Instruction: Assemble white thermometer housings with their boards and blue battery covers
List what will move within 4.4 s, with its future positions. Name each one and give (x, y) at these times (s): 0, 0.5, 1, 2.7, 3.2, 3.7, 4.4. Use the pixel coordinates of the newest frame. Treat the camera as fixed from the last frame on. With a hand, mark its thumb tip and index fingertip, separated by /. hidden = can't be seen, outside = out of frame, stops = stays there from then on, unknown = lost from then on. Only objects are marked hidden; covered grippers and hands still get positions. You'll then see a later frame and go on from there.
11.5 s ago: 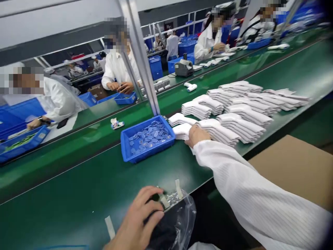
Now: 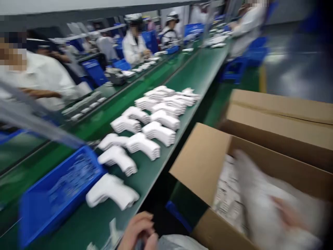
thermometer housing half with circuit board: hidden outside outside outside (70, 152) outside (89, 225)

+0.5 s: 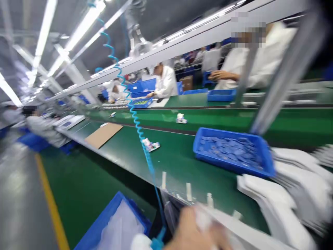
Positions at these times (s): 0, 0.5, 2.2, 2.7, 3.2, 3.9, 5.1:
white foam packing sheet: hidden (88, 229) (127, 202) stops
thermometer housing half with circuit board: (182, 119) (182, 119) (182, 119) (219, 121) (184, 109) (254, 196) (195, 176)

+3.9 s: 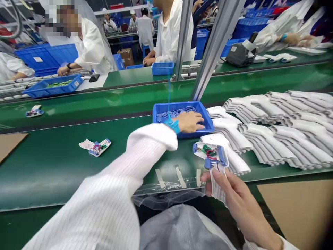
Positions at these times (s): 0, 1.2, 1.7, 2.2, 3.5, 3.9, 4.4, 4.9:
thermometer housing half with circuit board: (212, 158) (163, 165) (164, 158) (160, 163) hidden (158, 158) (151, 165) (144, 161)
white housing cover shell: (227, 146) (227, 146) hidden hidden hidden (156, 155) (148, 161) (139, 158)
left hand: (199, 128)/(201, 123) (162, 166)/(163, 162) (155, 152)/(156, 153) (152, 149)/(162, 155) (156, 167)/(156, 160) (158, 164)/(154, 161) (142, 168)/(142, 156) (139, 142)/(143, 147)
right hand: (216, 172)/(206, 181) (167, 157)/(170, 162) unknown

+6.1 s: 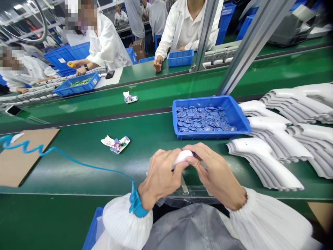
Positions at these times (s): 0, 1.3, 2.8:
thermometer housing half with circuit board: (182, 160) (177, 166) hidden
white housing cover shell: (182, 157) (177, 164) hidden
left hand: (185, 161)/(186, 158) (157, 149)/(165, 164) (164, 87)/(166, 81)
right hand: (191, 156)/(184, 153) (186, 159)/(188, 170) (213, 168)/(206, 161)

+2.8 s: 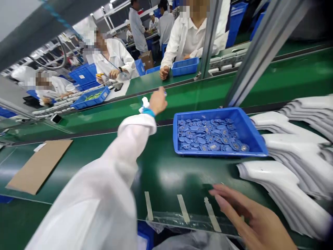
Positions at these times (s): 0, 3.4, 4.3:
thermometer housing half with circuit board: (145, 106) (183, 204) hidden
white housing cover shell: (285, 181) (250, 196) hidden
left hand: (165, 100)/(167, 93) (193, 212)/(193, 191) (196, 211)/(201, 204)
right hand: (216, 200)/(210, 187) (248, 215)/(255, 202) (171, 177)/(185, 195)

